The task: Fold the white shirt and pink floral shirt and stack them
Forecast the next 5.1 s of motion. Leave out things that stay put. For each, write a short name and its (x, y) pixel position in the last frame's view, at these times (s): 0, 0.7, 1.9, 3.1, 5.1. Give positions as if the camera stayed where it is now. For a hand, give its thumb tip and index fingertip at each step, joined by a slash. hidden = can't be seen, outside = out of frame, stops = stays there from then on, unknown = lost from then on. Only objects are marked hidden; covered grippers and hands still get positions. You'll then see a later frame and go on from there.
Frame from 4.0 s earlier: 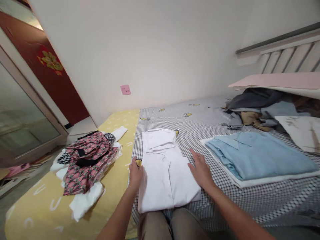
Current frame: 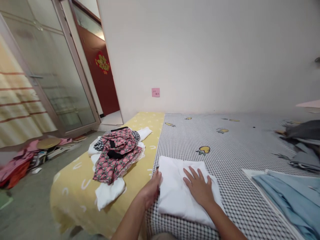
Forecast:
white shirt: (184, 189) (185, 191) (185, 191) (188, 197) (175, 203)
left hand: (160, 171)/(159, 170) (165, 193)/(168, 179) (177, 194)/(175, 180) (166, 228)/(164, 217) (154, 216)/(169, 218)
right hand: (185, 178)/(184, 169) (200, 200)/(196, 187) (213, 216)/(210, 198) (186, 232)/(179, 203) (178, 173)/(177, 164)

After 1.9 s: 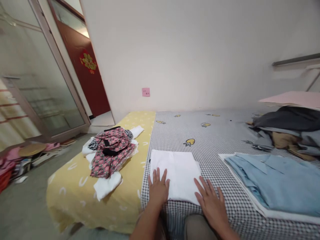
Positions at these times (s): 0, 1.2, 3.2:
white shirt: (175, 175) (176, 179) (164, 181)
left hand: (168, 179)/(166, 169) (159, 206)/(157, 199) (149, 197)/(162, 198)
right hand: (196, 192)/(194, 180) (176, 207)/(170, 187) (165, 158)/(165, 152)

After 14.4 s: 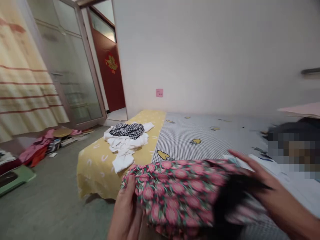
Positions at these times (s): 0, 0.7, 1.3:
pink floral shirt: (187, 197) (181, 204) (180, 201)
left hand: (135, 179)/(139, 173) (158, 202)/(161, 191) (156, 190)/(158, 191)

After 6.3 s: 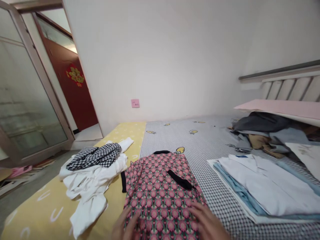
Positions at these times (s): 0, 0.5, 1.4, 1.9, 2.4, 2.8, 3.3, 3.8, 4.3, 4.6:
pink floral shirt: hidden (168, 190) (167, 187) (169, 185) (168, 180) (168, 180) (168, 180) (168, 180) outside outside

